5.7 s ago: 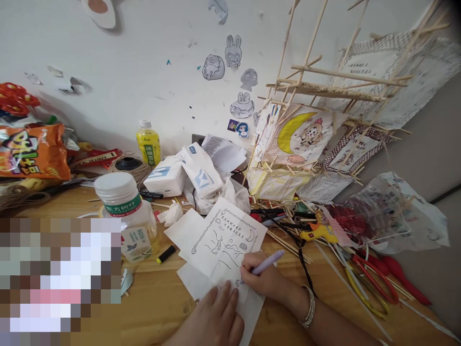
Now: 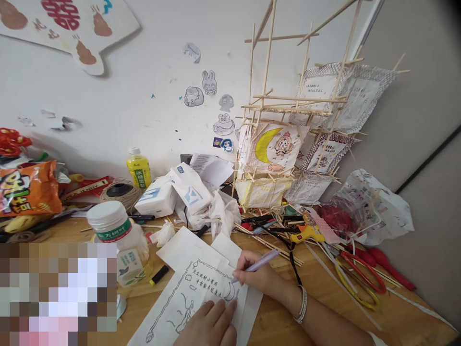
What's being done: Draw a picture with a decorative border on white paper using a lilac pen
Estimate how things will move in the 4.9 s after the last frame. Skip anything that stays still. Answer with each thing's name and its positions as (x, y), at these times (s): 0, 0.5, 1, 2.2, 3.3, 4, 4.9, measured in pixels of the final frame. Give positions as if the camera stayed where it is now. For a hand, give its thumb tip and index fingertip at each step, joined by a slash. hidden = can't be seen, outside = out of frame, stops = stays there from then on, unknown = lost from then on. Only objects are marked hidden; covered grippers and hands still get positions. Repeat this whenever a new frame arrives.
right hand: (232, 273)/(241, 274) (236, 266)/(249, 275) (236, 267)/(250, 274) (237, 270)/(249, 277) (238, 272)/(249, 277) (240, 269)/(250, 274) (238, 268)/(249, 275)

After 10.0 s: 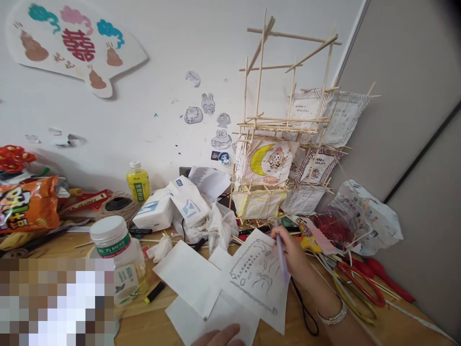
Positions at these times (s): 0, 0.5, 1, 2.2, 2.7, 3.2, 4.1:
lilac pen: (282, 258) (273, 267) (274, 274) (257, 281) stops
white paper with bordered drawing: (259, 275) (269, 303) (258, 289) (259, 287) stops
right hand: (276, 249)/(273, 243) (269, 252)/(263, 249) (255, 251)/(247, 245) (234, 287)/(245, 291) stops

